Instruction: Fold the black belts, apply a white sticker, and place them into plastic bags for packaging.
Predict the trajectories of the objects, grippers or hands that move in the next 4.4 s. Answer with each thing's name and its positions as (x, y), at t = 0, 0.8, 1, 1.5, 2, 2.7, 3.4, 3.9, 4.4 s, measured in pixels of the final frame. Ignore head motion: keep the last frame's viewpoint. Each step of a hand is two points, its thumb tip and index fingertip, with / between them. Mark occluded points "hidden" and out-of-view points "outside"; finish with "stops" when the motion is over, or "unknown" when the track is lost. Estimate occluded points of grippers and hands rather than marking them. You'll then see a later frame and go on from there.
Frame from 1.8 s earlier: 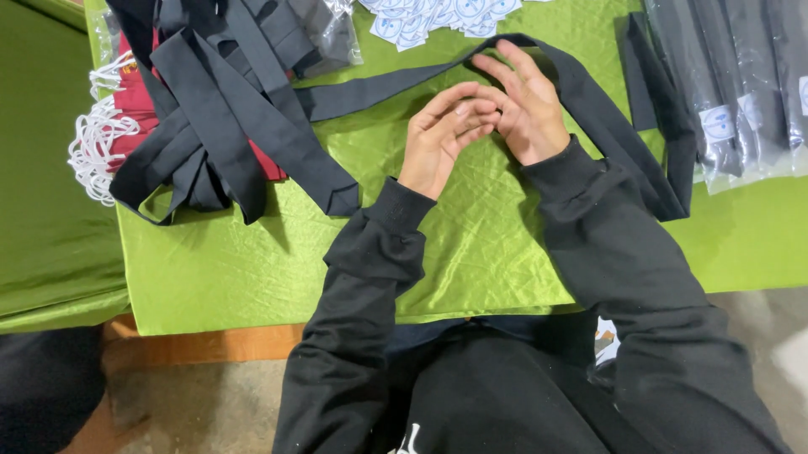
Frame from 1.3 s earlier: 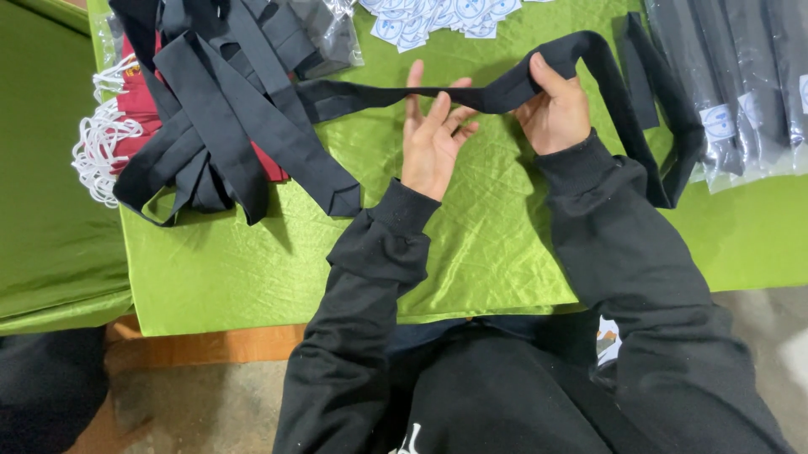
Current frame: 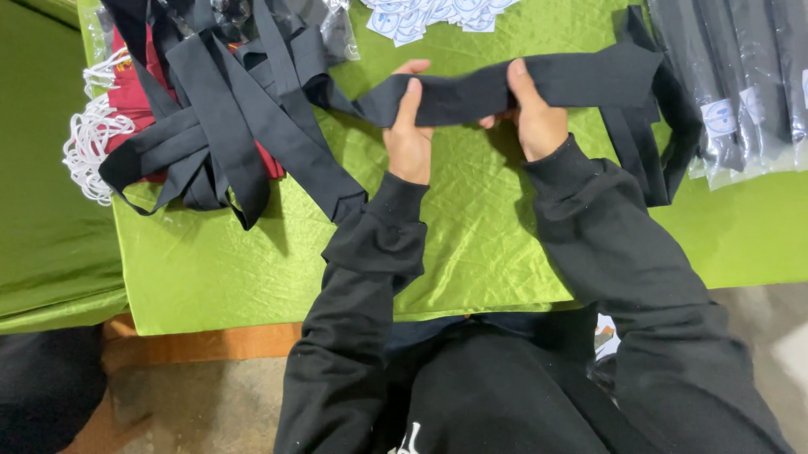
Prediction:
black fabric belt with pointed tip: (543, 78) (545, 61) (550, 67) (561, 50) (560, 43) (561, 54) (543, 44) (565, 57) (570, 61)
tangled bunch of black belts: (215, 111) (215, 111) (215, 111) (211, 106) (212, 84) (209, 102) stops
left hand: (409, 85)/(419, 65) (406, 90)/(412, 69) (422, 94)/(418, 68) (274, 105)/(275, 81) (234, 118)/(221, 77) (481, 135)/(486, 114) (442, 83)/(448, 52) (455, 88)/(444, 65) (484, 102)/(485, 84)
right hand: (514, 69)/(500, 83) (542, 62)/(510, 33) (521, 65)/(511, 69) (531, 45)/(544, 53) (521, 38)/(514, 78) (507, 53)/(483, 81) (506, 74)/(499, 33) (532, 57)/(511, 75) (522, 54)/(528, 43)

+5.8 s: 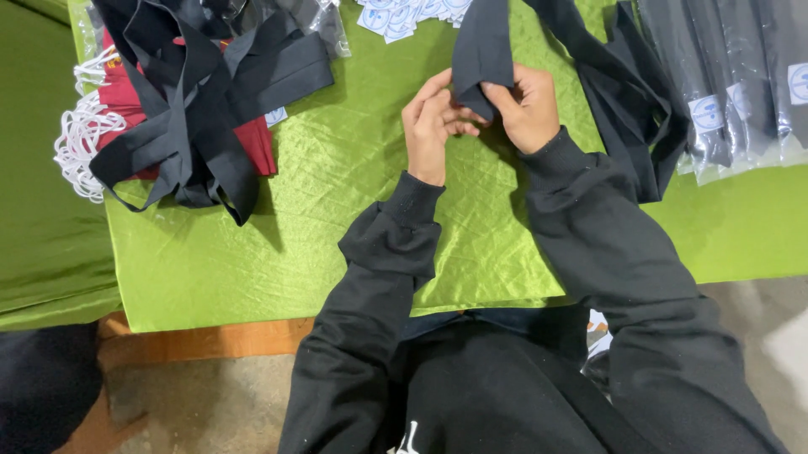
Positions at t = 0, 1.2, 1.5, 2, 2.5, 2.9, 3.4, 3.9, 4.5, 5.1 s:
black fabric belt with pointed tip: (490, 50) (488, 65) (489, 67) (474, 65) (450, 59) (447, 59) (492, 78) (508, 58) (486, 125) (469, 124)
left hand: (451, 93)/(463, 77) (478, 92)/(502, 106) (491, 100)/(510, 114) (448, 82)/(479, 88) (431, 78)/(452, 73) (430, 80)/(447, 84) (481, 109)/(487, 106) (448, 94)/(433, 38) (493, 138)/(488, 139) (464, 102)/(476, 108)
right hand: (484, 81)/(476, 79) (498, 82)/(493, 75) (505, 87)/(507, 90) (499, 63)/(494, 86) (476, 99)/(471, 83) (453, 122)/(447, 87) (480, 75)/(499, 25) (468, 101)/(488, 103) (485, 93)/(484, 79) (472, 120)/(471, 73)

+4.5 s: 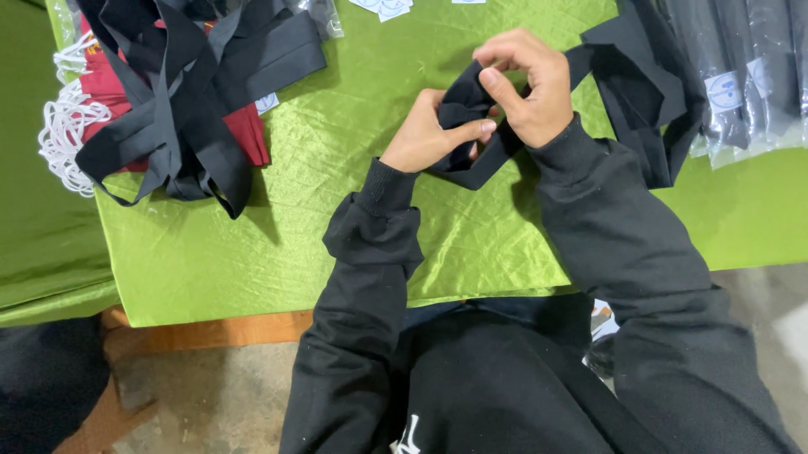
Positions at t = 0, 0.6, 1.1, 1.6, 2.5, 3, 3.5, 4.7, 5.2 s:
black fabric belt with pointed tip: (486, 107) (468, 107) (461, 99) (499, 47) (500, 80) (513, 69) (506, 65) (496, 60) (500, 61)
left hand: (494, 122)/(489, 122) (462, 83)/(475, 90) (246, 73)/(262, 12) (361, 42)/(339, 12) (488, 85)/(469, 34) (490, 99)/(485, 70) (470, 81)/(473, 84) (468, 78)/(477, 67) (481, 89)/(478, 89)
right hand: (485, 73)/(483, 58) (471, 103)/(470, 52) (481, 111)/(487, 111) (549, 20)/outside (515, 42)/(535, 85) (517, 43)/(506, 62) (525, 41)/(531, 93) (486, 87)/(486, 86) (523, 56)/(536, 104)

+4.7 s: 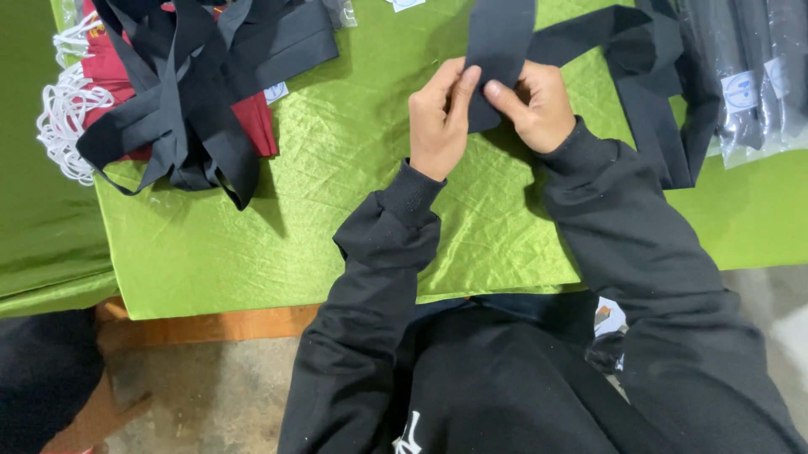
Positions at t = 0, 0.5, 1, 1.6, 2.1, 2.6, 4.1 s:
black fabric belt with pointed tip: (505, 57) (509, 57) (504, 51) (449, 83) (460, 89) (496, 26) (512, 65)
left hand: (476, 75)/(485, 63) (491, 86)/(487, 85) (499, 92)/(493, 71) (399, 58)/(407, 31) (417, 56)/(458, 52) (401, 55)/(405, 26) (508, 103)/(472, 129)
right hand: (494, 84)/(493, 83) (533, 53)/(543, 102) (505, 65)/(537, 102) (455, 138)/(468, 52) (466, 113)/(492, 111) (489, 95)/(506, 96) (503, 66)/(483, 76)

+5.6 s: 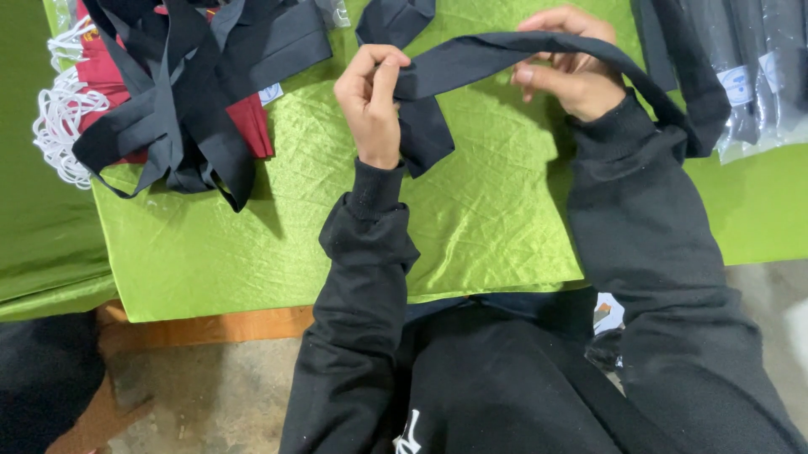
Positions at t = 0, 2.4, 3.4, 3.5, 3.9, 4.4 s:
black fabric belt with pointed tip: (473, 57) (429, 96) (420, 121) (418, 107) (433, 75) (412, 55)
left hand: (390, 58)/(408, 66) (283, 47)/(263, 41) (345, 57)/(315, 28) (317, 48)/(281, 24) (486, 101)/(461, 117) (445, 70)/(467, 88)

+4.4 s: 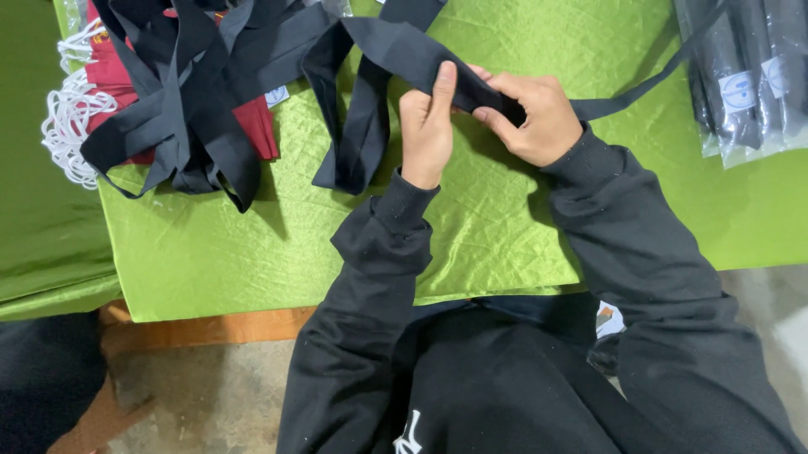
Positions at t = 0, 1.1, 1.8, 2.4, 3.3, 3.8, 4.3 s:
black fabric belt with pointed tip: (417, 57) (410, 59) (414, 39) (406, 47) (394, 71) (388, 58) (388, 65)
left hand: (450, 71)/(471, 90) (409, 64)/(466, 75) (439, 77)/(479, 82) (416, 79)/(472, 70) (485, 87)/(496, 66) (440, 70)/(488, 79) (459, 76)/(485, 77)
right hand: (476, 104)/(489, 101) (481, 101)/(506, 119) (490, 89)/(511, 121) (486, 95)/(508, 121) (487, 100)/(483, 98) (487, 95)/(517, 124) (483, 106)/(483, 109)

